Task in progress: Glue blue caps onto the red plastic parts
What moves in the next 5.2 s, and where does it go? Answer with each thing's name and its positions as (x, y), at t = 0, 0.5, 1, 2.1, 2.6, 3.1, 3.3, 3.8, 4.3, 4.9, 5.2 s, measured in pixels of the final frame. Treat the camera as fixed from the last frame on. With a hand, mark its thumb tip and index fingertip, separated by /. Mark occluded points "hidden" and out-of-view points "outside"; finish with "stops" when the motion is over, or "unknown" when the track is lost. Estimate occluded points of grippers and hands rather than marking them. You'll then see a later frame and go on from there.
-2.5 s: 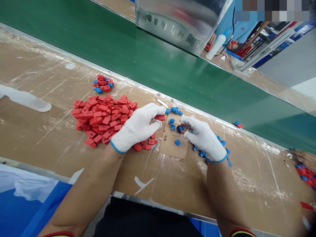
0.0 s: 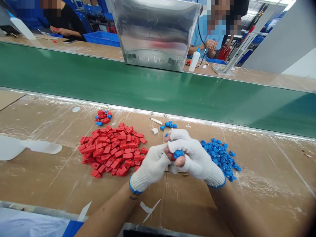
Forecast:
red plastic part: (197, 142) (256, 136) hidden (217, 125) stops
blue cap: (178, 154) (261, 136) hidden (213, 124) stops
red plastic part: hidden hidden hidden (152, 136) (151, 136) (155, 138) (156, 139) (158, 138) (162, 137) (169, 145) (168, 145)
blue cap: hidden hidden hidden hidden (189, 132) (178, 141) (178, 142) (179, 142) (185, 136) (179, 143) (178, 143)
left hand: (179, 152)/(174, 160) (135, 131)/(136, 125) (151, 151)/(155, 156) (149, 138)/(155, 133) (150, 140)/(151, 141) (152, 141)/(159, 132) (152, 141)/(159, 136) (152, 140)/(159, 138) (156, 140)/(163, 134) (169, 148)/(172, 150) (167, 144)/(168, 152)
right hand: (171, 163)/(172, 159) (261, 123)/(256, 126) (205, 115)/(205, 111) (221, 139)/(215, 136) (193, 135)/(190, 135) (183, 142)/(179, 144) (183, 142)/(178, 144) (186, 141)/(181, 145) (184, 136)/(186, 138) (176, 148)/(179, 145) (175, 146)/(178, 146)

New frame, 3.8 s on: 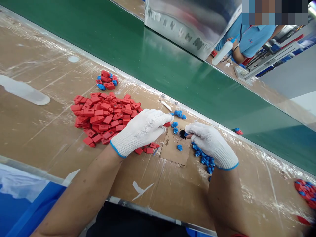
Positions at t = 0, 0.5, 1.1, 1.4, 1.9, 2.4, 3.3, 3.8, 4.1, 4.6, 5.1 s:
red plastic part: (167, 124) (173, 125) (185, 136) (185, 136) (187, 140) (183, 145) (231, 135) (264, 129) stops
blue cap: (186, 135) (201, 131) (198, 138) (196, 137) (190, 140) (193, 147) (235, 134) (261, 126) stops
red plastic part: hidden hidden hidden hidden hidden hidden hidden (160, 137) (160, 130) (159, 114) (157, 109)
left hand: (160, 125)/(168, 124) (167, 127)/(176, 122) (185, 139)/(185, 142) (184, 134)/(179, 143) (186, 134)/(178, 148) (186, 142)/(184, 150) (154, 143)/(155, 144) (156, 132)/(156, 136) unknown
right hand: (194, 136)/(188, 138) (200, 131)/(202, 134) (198, 142)/(201, 140) (197, 139)/(200, 141) (191, 141)/(193, 147) (200, 162)/(180, 148) (228, 112)/(223, 113) (255, 133)/(252, 128) (233, 158)/(226, 149) (231, 157)/(223, 148) (238, 153)/(234, 145)

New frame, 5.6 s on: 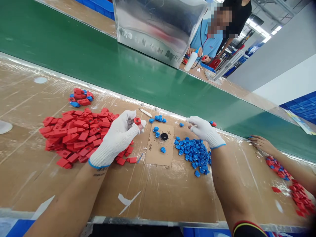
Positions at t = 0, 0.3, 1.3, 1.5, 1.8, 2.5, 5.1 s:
red plastic part: (137, 121) (135, 120) (138, 123) (138, 123) (140, 124) (146, 125) hidden
blue cap: (181, 125) (184, 126) (166, 135) (164, 137) (167, 136) (166, 137) hidden
left hand: (146, 126)/(138, 122) (144, 126)/(136, 122) (144, 129)/(139, 125) (144, 130)/(139, 126) (143, 131)/(141, 127) (148, 130)/(145, 132) (135, 135)/(136, 131)
right hand: (192, 128)/(186, 125) (186, 128)/(183, 126) (171, 136)/(167, 138) (170, 137)/(165, 140) (174, 136)/(170, 140) (172, 136)/(170, 140) unknown

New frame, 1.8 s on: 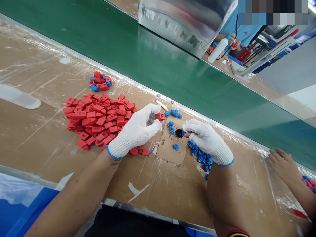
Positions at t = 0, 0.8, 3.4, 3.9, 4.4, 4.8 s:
red plastic part: (160, 117) (166, 119) hidden hidden (246, 132) (246, 132)
blue cap: (184, 133) (181, 134) hidden hidden (243, 130) (243, 130)
red plastic part: hidden hidden hidden hidden (149, 111) (164, 124)
left hand: (160, 125)/(158, 120) (165, 124)/(162, 126) (148, 127)/(149, 122) (149, 126)/(150, 123) (151, 115)/(153, 110) (166, 126)/(169, 120)

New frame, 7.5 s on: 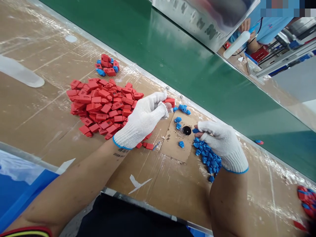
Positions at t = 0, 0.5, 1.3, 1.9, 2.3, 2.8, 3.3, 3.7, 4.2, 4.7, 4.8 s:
red plastic part: (169, 103) (170, 102) (172, 100) (172, 101) (172, 101) (172, 108) (184, 132) (182, 133) (183, 138) (248, 173) (248, 165)
blue cap: (196, 130) (189, 131) (188, 131) (189, 131) (189, 131) (200, 129) (212, 135) (204, 139) (194, 140) (266, 177) (262, 167)
left hand: (173, 105)/(171, 104) (170, 104)/(170, 99) (171, 104)/(169, 100) (169, 103)/(170, 103) (169, 103)/(170, 104) (173, 111)/(176, 108) (184, 135)/(186, 133) (185, 136)/(189, 133) (181, 138)/(187, 141) (190, 145)/(183, 142) (167, 118)/(167, 115)
right hand: (200, 133)/(196, 133) (196, 134)/(192, 137) (193, 135)/(188, 135) (195, 133)/(189, 134) (196, 134)/(189, 133) (199, 131)/(199, 131) (214, 138)/(217, 131) (209, 148)/(210, 140) (196, 142)/(206, 149) outside/(259, 184) unknown

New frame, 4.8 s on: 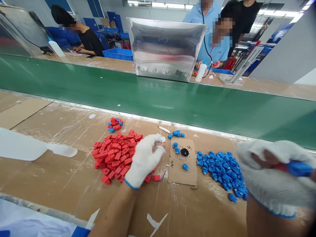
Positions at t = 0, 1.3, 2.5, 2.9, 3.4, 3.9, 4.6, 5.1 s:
red plastic part: (217, 168) (230, 134) stops
blue cap: (225, 167) (226, 134) stops
red plastic part: hidden (163, 146) hidden (154, 139) (158, 137) (158, 137) (171, 148) (173, 154)
blue cap: hidden hidden (178, 155) (186, 150) (185, 151) (187, 151) (192, 147) (181, 152)
left hand: (162, 148)/(162, 146) (160, 149)/(164, 143) (179, 150)/(175, 159) (156, 138)/(155, 132) (161, 140)/(159, 136) (160, 142)/(159, 135) (173, 151)/(171, 146) (176, 157)/(173, 154)

